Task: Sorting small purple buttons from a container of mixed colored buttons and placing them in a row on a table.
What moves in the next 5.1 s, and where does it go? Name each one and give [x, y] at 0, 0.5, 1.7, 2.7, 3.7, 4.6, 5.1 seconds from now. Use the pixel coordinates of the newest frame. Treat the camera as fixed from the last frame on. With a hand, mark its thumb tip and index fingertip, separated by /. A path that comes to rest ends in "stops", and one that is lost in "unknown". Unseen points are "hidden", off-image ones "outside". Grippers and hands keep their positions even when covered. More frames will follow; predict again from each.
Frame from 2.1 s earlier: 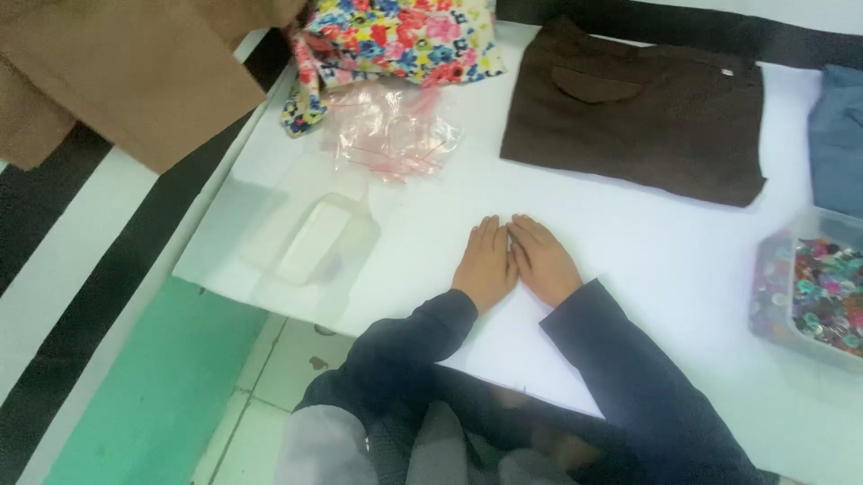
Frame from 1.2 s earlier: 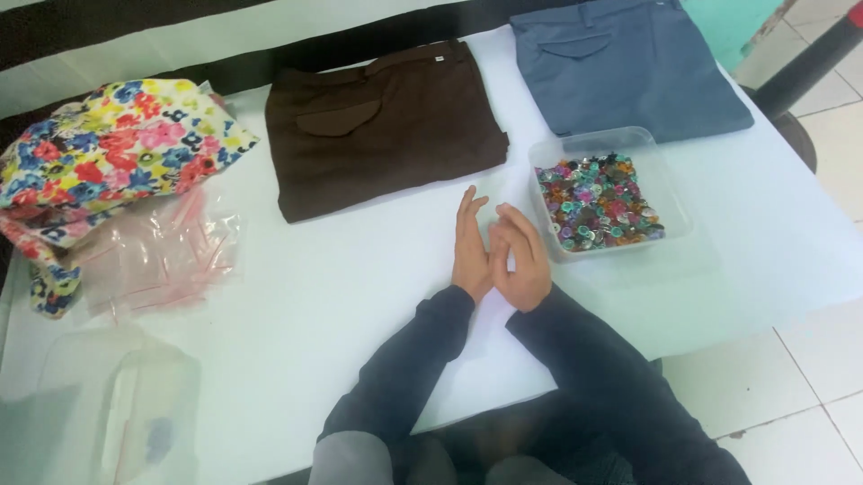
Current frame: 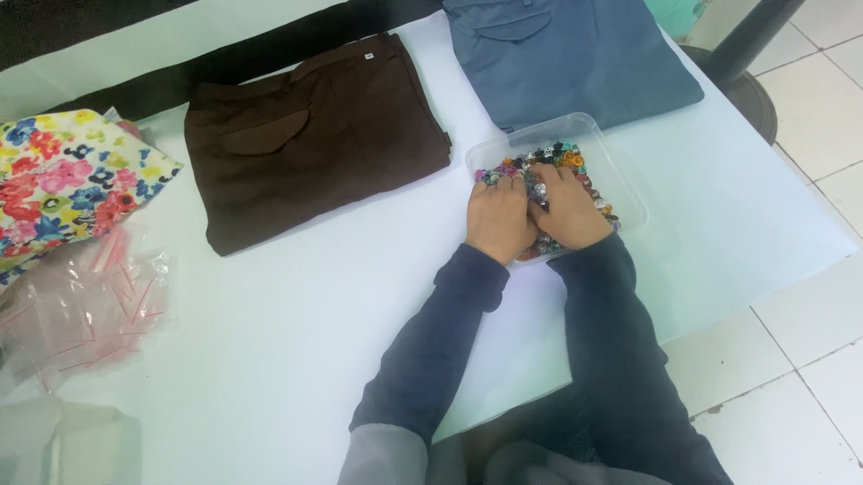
small purple button: hidden hidden hidden [530, 184] [408, 237] stops
left hand: [523, 213]/[518, 194] [527, 207]/[522, 174] [522, 205]/[518, 183] [535, 200]/[533, 183] [413, 245]/[407, 223] [406, 247]/[403, 225] [403, 247]/[400, 224]
right hand: [530, 204]/[531, 168] [542, 177]/[540, 162] [537, 190]/[529, 176] [528, 191]/[531, 186] [407, 254]/[405, 233] [418, 245]/[413, 226] [418, 249]/[413, 231]

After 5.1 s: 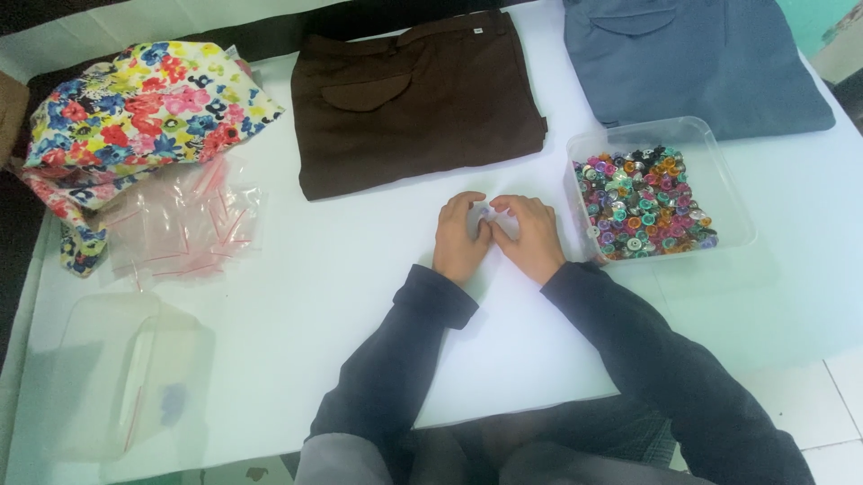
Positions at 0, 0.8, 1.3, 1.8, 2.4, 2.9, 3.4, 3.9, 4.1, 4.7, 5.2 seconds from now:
left hand: [481, 222]/[483, 199] [597, 225]/[599, 178] [599, 227]/[607, 176] [599, 223]/[597, 209] [603, 227]/[605, 194] [603, 223]/[597, 202] [600, 220]/[597, 206] [615, 199]/[616, 183] [610, 201]/[611, 190] [617, 191]/[611, 200] [615, 182]/[618, 160]
right hand: [494, 226]/[493, 208] [603, 216]/[595, 171] [598, 239]/[589, 190] [619, 193]/[613, 173] [661, 181]/[637, 140] [608, 213]/[597, 180] [613, 214]/[606, 195] [627, 183]/[622, 169] [623, 184]/[616, 164] [625, 182]/[618, 175] [622, 168]/[622, 163]

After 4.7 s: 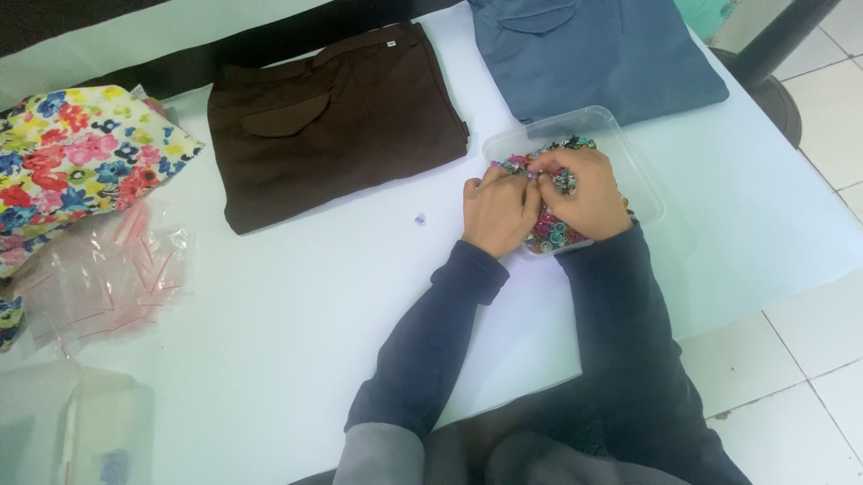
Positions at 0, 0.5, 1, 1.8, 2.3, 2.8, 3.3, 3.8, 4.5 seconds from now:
small purple button: [533, 175] [525, 167] [395, 214] [394, 230] stops
left hand: [534, 186]/[533, 195] [527, 179]/[525, 158] [396, 221]/[391, 214] [391, 239]/[395, 228] [391, 239]/[395, 226] [392, 238]/[390, 223] [393, 238]/[392, 228] [393, 237]/[389, 225] [382, 233]/[371, 210]
right hand: [539, 177]/[531, 172] [528, 165]/[527, 161] [401, 221]/[394, 199] [426, 227]/[417, 218] [412, 232]/[415, 223] [411, 232]/[413, 221] [412, 229]/[413, 219] stops

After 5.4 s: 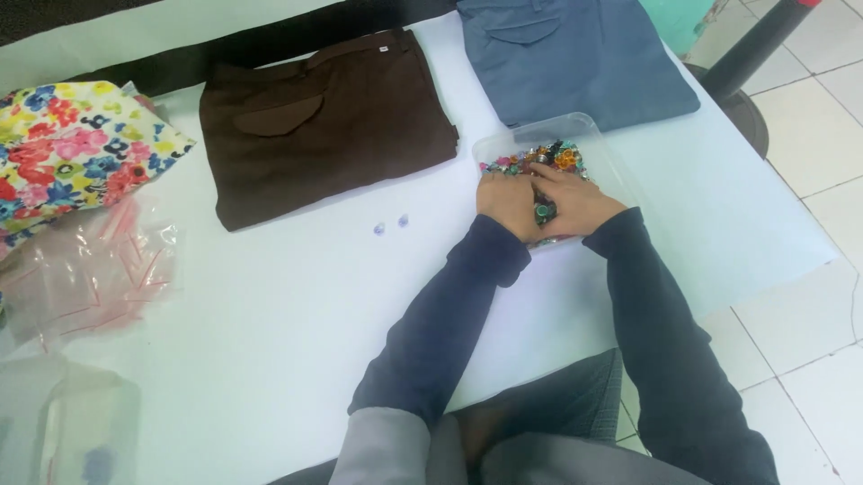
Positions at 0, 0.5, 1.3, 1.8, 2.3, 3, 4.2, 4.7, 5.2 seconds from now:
small purple button: hidden hidden hidden hidden [541, 173] [545, 174] [356, 237] stops
left hand: [546, 228]/[522, 196] [518, 199]/[512, 191] [533, 195]/[524, 187] [534, 195]/[535, 172] [543, 185]/[538, 179] [540, 183]/[551, 169] [358, 249]/[355, 233] stops
right hand: [535, 239]/[520, 181] [538, 215]/[529, 183] [547, 188]/[542, 172] [543, 179]/[537, 167] [537, 196]/[539, 162] [543, 174]/[543, 171] [382, 238]/[380, 225] [386, 237]/[381, 227] [407, 225]/[401, 214]

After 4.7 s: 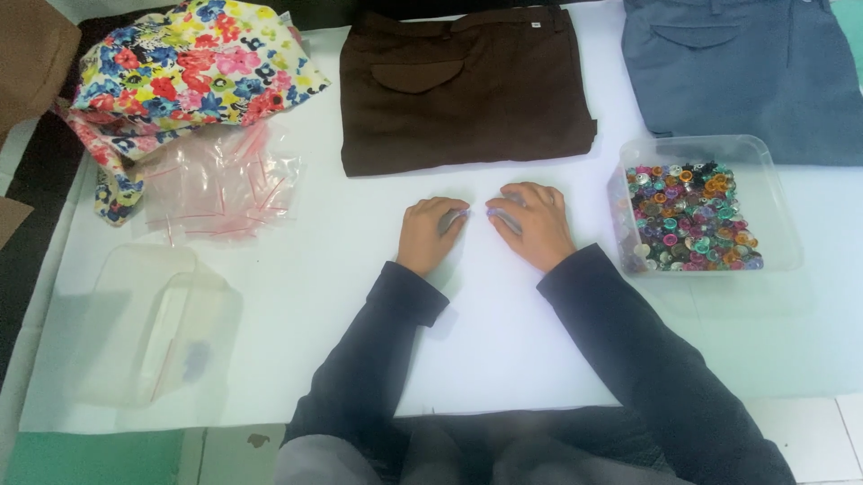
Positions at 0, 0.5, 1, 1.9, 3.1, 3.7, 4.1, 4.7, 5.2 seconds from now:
left hand: [462, 218]/[467, 209] [463, 220]/[466, 209] [465, 219]/[466, 208] [460, 220]/[458, 203] [659, 227]/[652, 189] [672, 219]/[654, 213] [684, 205]/[685, 188] [679, 212]/[697, 174] [663, 224]/[662, 198]
right hand: [494, 219]/[491, 208] [518, 213]/[515, 200] [520, 214]/[522, 204] [523, 215]/[523, 192] [674, 222]/[676, 190] [705, 208]/[696, 194] [742, 196]/[726, 182] [745, 208]/[722, 185] [692, 226]/[685, 195]

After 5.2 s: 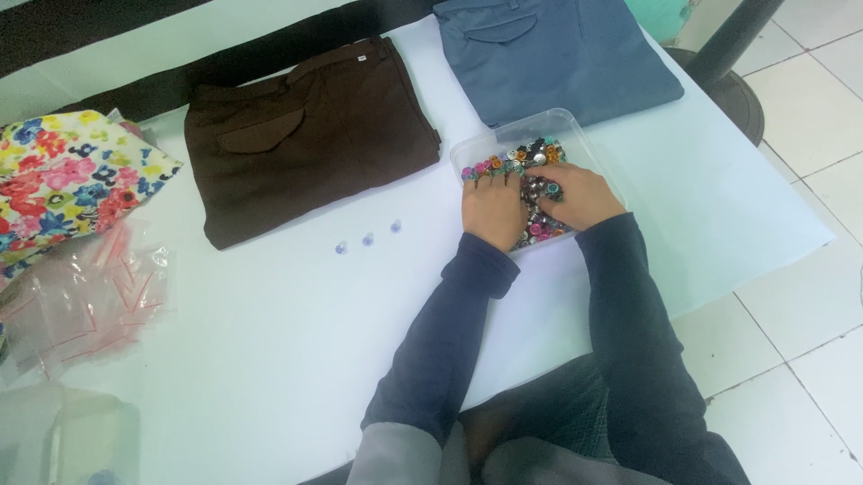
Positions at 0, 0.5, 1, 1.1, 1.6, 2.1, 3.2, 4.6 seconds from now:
small purple button: hidden [529, 181] [529, 171] [530, 173] [530, 178] [535, 172] [369, 239] [317, 260]
left hand: [520, 203]/[513, 180] [522, 189]/[514, 181] [524, 188]/[519, 176] [525, 190]/[519, 179] [521, 196]/[519, 178] [532, 183]/[528, 179] [368, 250]/[369, 241] [327, 267]/[321, 243]
right hand: [541, 199]/[528, 172] [537, 183]/[537, 170] [534, 183]/[537, 170] [533, 183]/[536, 169] [540, 188]/[532, 176] [536, 180]/[527, 164] [382, 249]/[376, 245] [394, 237]/[389, 222]

